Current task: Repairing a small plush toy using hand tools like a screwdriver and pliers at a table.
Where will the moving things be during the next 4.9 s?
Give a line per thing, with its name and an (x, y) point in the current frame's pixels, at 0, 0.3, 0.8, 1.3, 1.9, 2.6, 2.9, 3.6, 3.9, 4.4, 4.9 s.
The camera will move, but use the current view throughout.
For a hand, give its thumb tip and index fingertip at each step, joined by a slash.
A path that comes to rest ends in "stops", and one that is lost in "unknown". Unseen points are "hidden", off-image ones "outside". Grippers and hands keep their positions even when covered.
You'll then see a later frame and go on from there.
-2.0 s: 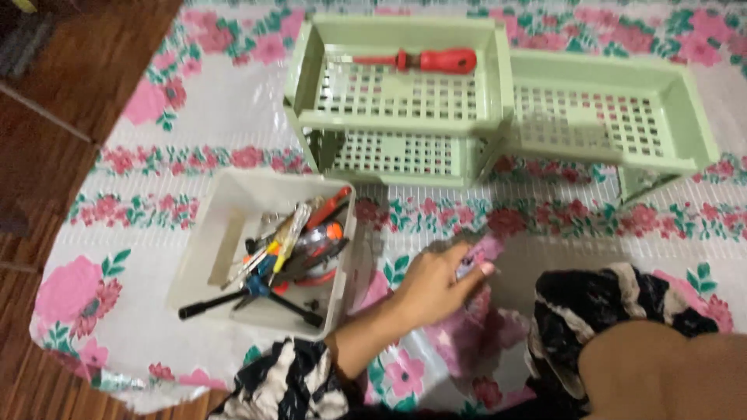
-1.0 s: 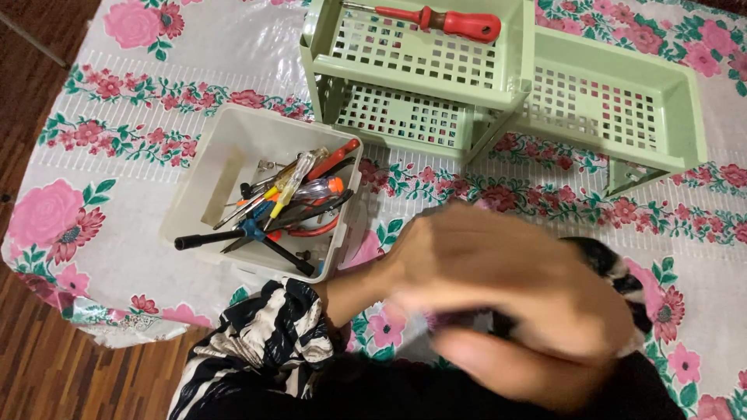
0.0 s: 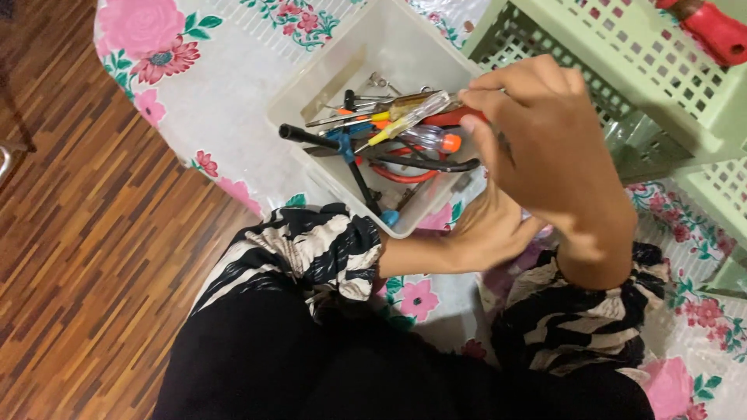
pink cloth rag: (519, 251) (523, 239) (527, 240) (498, 302) (516, 304) (509, 302) (520, 295) (548, 275) (557, 264) (561, 265) (564, 276)
amber-handled screwdriver: (383, 110) (383, 110) (383, 110) (383, 110) (383, 110) (375, 125) (374, 108) (620, 98) (634, 245) (509, 228) (510, 237)
left hand: (544, 221)/(531, 161) (547, 220)/(517, 174) (540, 229)/(530, 182) (516, 225)/(525, 206) (548, 238)/(531, 174) (541, 238)/(545, 214) (540, 239)/(543, 217) (572, 223)/(554, 187) (573, 208)/(564, 183) (585, 224)/(593, 209) (588, 261)/(602, 224)
right hand: (467, 125)/(468, 102) (450, 107)/(439, 86) (453, 104)/(436, 96) (403, 133)/(383, 123) (438, 122)/(425, 117) (427, 123)/(389, 119) (430, 123)/(399, 121) (700, 130)/outside (711, 256)/(705, 227) (544, 259)/(549, 243) (545, 260)/(546, 246)

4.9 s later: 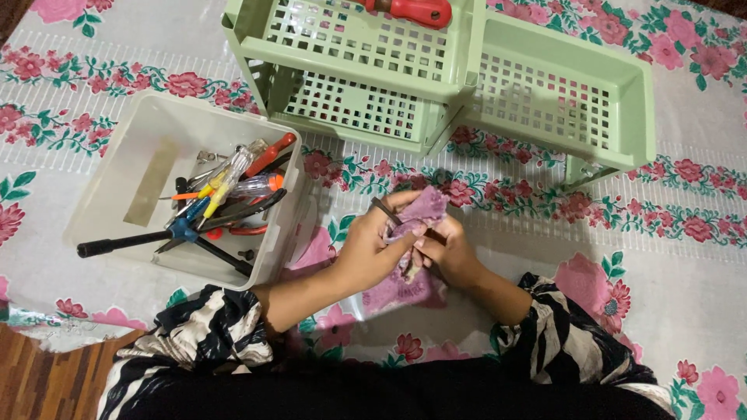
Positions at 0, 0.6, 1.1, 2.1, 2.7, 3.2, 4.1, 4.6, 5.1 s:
left hand: (416, 229)/(415, 192) (411, 217)/(408, 204) (366, 208)/(390, 197) (425, 232)/(420, 219) (406, 217)/(404, 203) (424, 250)/(419, 204) (420, 249)/(413, 221) (412, 246)/(390, 216) (421, 238)/(390, 223)
right hand: (414, 239)/(410, 226) (421, 238)/(408, 227) (417, 242)/(411, 234) (431, 230)/(417, 237) (418, 249)/(403, 219) (421, 244)/(409, 222) (434, 246)/(405, 229) (422, 239)/(401, 222) (423, 235)/(410, 236)

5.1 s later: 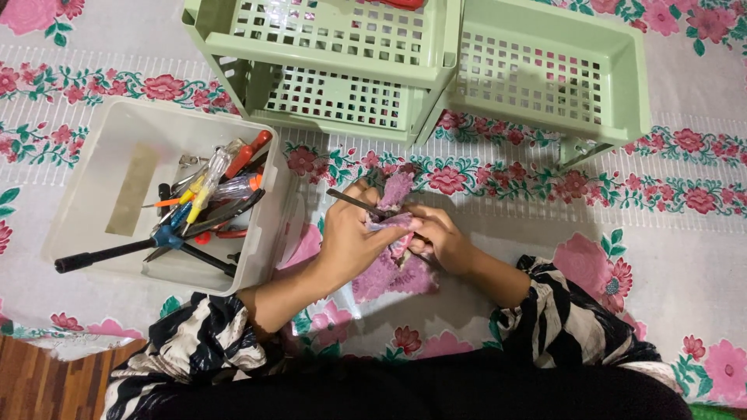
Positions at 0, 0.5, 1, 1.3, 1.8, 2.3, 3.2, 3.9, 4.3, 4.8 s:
pink cloth rag: (393, 243) (394, 240) (399, 238) (398, 239) (396, 238) (398, 238) (399, 235) (401, 235) (409, 243) (394, 234)
amber-handled screwdriver: (383, 215) (382, 206) (398, 211) (402, 211) (402, 211) (402, 206) (408, 207) (411, 208) (398, 219) (373, 193)
left hand: (409, 227)/(376, 213) (401, 222)/(382, 206) (396, 229)/(393, 202) (398, 228)/(395, 204) (398, 233)/(394, 210) (399, 232)/(397, 197) (400, 232)/(399, 199) (401, 234)/(395, 211) (403, 247)/(404, 217) (396, 230)/(388, 206)
right hand: (413, 223)/(401, 225) (414, 217)/(405, 225) (425, 209)/(413, 216) (428, 207)/(415, 221) (424, 207)/(416, 226) (425, 204)/(417, 219) (427, 203)/(417, 224) (426, 205)/(417, 226) (434, 201)/(402, 196) (421, 207)/(402, 195)

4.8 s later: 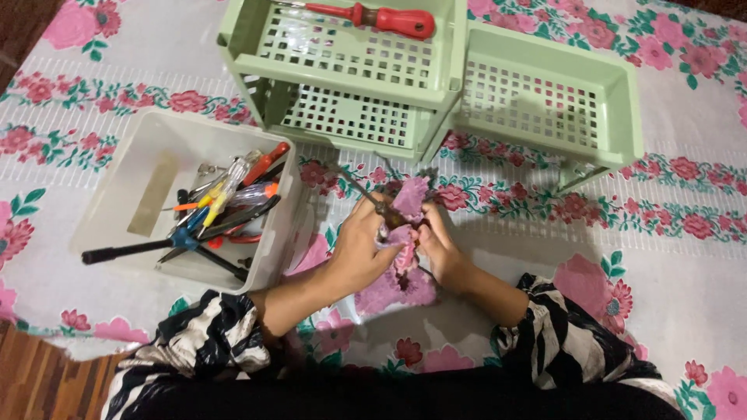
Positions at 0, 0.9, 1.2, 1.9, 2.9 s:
pink cloth rag: (400, 247) (395, 253) (396, 262) (387, 253) (391, 257)
amber-handled screwdriver: (381, 208) (418, 220) (428, 231) (434, 252) (437, 276)
left hand: (402, 244)/(395, 220) (416, 254)/(407, 228) (407, 235)/(403, 242) (383, 199)/(380, 234) (405, 227)/(385, 237)
right hand: (426, 223)/(407, 211) (408, 247)/(440, 207) (429, 259)/(424, 219) (412, 254)/(434, 244) (409, 258)/(435, 266)

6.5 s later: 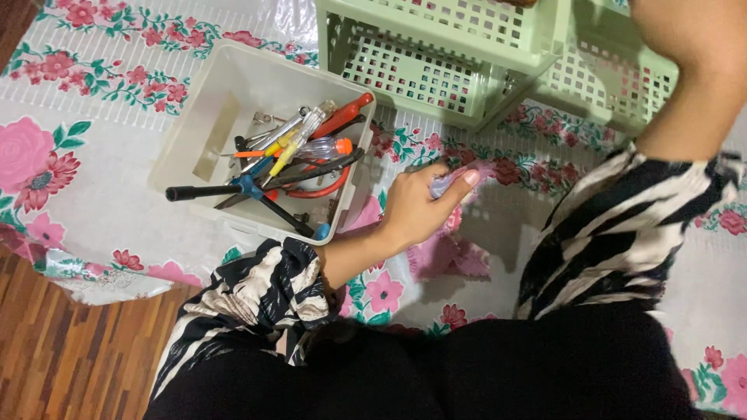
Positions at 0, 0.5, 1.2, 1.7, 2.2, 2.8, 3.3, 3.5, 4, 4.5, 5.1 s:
pink cloth rag: (452, 231) (451, 229) (454, 238) (467, 249) (464, 253) (462, 253) (467, 256) (466, 257) (470, 250) (480, 235) (462, 219)
clear and orange tester screwdriver: (298, 150) (298, 150) (298, 150) (298, 150) (298, 150) (298, 150) (298, 150) (294, 144) (271, 112) (598, 104) (471, 231)
left hand: (474, 178)/(448, 194) (476, 177)/(453, 190) (485, 182)/(464, 189) (482, 220)/(473, 198) (488, 217)/(481, 204) (490, 217)/(490, 209) (485, 219)/(476, 215) (484, 217)/(476, 216) (487, 225)/(479, 207) (494, 205)/(484, 189) (481, 181)/(479, 164)
right hand: (645, 34)/(677, 2) (573, 81)/(610, 51) (660, 54)/(660, 6) (329, 128)/(329, 117) (308, 134)/(304, 123) (325, 113)/(307, 108) (290, 133)/(293, 118) (298, 141)/(312, 130) (263, 95)/(286, 90) (631, 91)/(601, 90) (468, 185)/(453, 176)

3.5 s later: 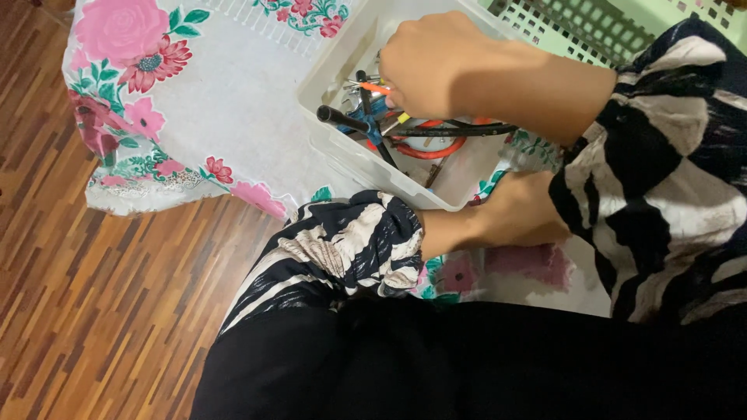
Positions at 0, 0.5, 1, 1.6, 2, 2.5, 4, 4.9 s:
pink cloth rag: (531, 257) (538, 250) (554, 238) (551, 217) (554, 203) (575, 235) (552, 226) (543, 233)
clear and orange tester screwdriver: (403, 98) (416, 54) outside (555, 231) (566, 207) (576, 203) (579, 175) (654, 188)
left hand: (564, 220)/(553, 217) (565, 229)/(559, 209) (581, 210)/(570, 192) (587, 181)/(584, 163) (574, 143)/(570, 144) (581, 239)/(616, 175) (569, 195)/(581, 180) (567, 211)/(586, 189)
right hand: (398, 97)/(414, 89) (398, 36)/(416, 36) outside (557, 183)/(541, 171) (589, 177)/(530, 177) (641, 188)/(571, 166) (615, 185)/(556, 163) (584, 208)/(612, 173)

